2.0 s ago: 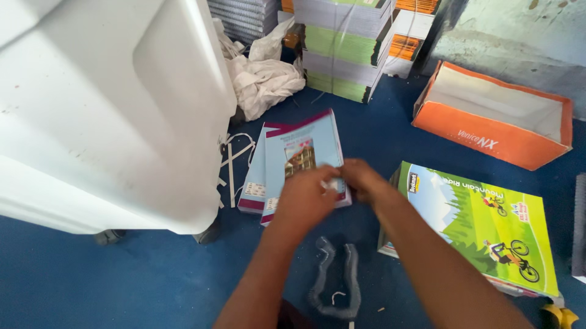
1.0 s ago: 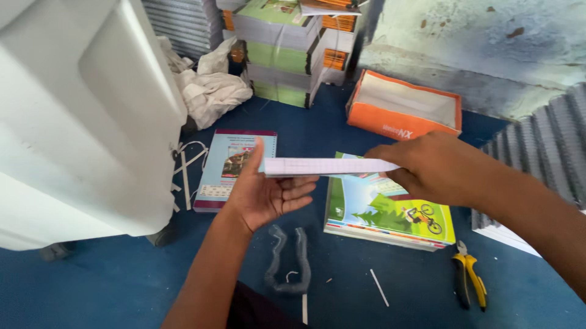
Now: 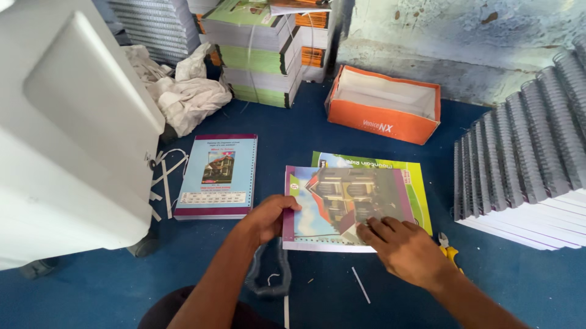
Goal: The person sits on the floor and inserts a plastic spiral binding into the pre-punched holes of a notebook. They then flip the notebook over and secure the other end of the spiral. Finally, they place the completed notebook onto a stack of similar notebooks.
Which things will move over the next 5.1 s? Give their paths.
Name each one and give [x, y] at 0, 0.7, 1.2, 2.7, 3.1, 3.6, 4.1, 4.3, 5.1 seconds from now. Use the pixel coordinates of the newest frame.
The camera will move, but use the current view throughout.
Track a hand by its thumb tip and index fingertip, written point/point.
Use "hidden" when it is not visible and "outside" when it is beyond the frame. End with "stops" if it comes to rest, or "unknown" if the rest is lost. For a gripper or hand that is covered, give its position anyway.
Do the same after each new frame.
punched notebook with house picture and purple borders: [348, 207] [360, 198] [398, 166] [387, 172] [389, 171] [387, 168] [379, 182] [377, 189] [374, 196]
left hand: [300, 204]/[303, 205] [310, 196]/[313, 186] [334, 172]/[333, 153] [327, 175]/[317, 157] [327, 175]/[323, 162] [326, 175]/[322, 164] [325, 180]/[317, 166] [326, 187]/[321, 177] [324, 191]/[315, 180]
right hand: [379, 247]/[362, 225] [409, 197]/[412, 196] [444, 187]/[453, 166] [434, 190]/[442, 173] [432, 189]/[440, 178] [428, 186]/[434, 173] [424, 188]/[426, 181] [421, 193]/[426, 186] [411, 201]/[420, 197]

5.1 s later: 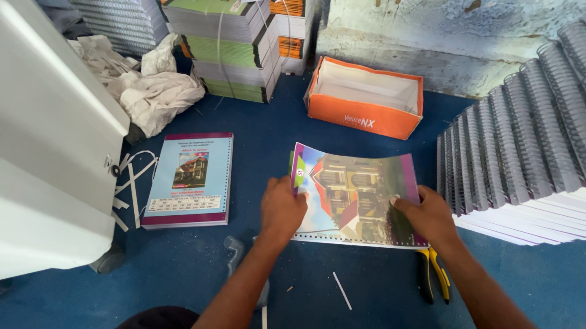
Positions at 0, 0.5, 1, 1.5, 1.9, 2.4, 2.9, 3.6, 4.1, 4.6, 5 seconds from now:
clear plastic spiral binding coil: [262, 300] [262, 300] [262, 300] [252, 300] [252, 299] [253, 293] [242, 282] [301, 285] [307, 284] [307, 288] [303, 282]
left hand: [303, 194]/[294, 183] [305, 198]/[281, 171] [283, 179]/[262, 167] [266, 236]/[243, 227] [248, 245]/[229, 237] [250, 250]/[237, 234] [247, 214]/[249, 203] [321, 264]/[333, 254] [334, 264]/[335, 242] [339, 272]/[337, 243] [337, 260]/[332, 236]
right hand: [393, 201]/[403, 196] [392, 204]/[419, 180] [417, 181]/[423, 171] [443, 197]/[441, 159] [433, 201]/[446, 167] [430, 205]/[447, 170] [424, 212]/[437, 178] [343, 270]/[341, 257] [349, 269]/[342, 264] [352, 271]/[341, 259] [353, 258]/[345, 252]

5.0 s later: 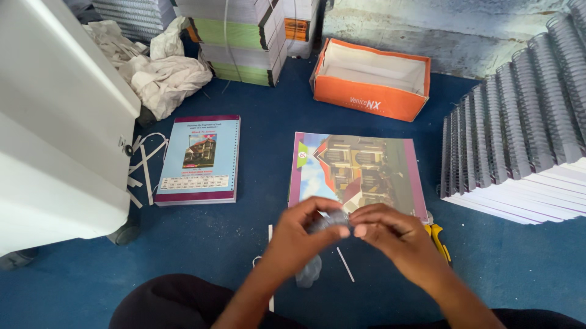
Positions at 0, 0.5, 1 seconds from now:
clear plastic spiral binding coil: [313, 251] [287, 237] [303, 253]
left hand: [346, 233]/[341, 210] [287, 189]/[305, 192] [336, 233]/[334, 213]
right hand: [362, 232]/[353, 227] [353, 239]/[345, 233] [351, 250]/[348, 229]

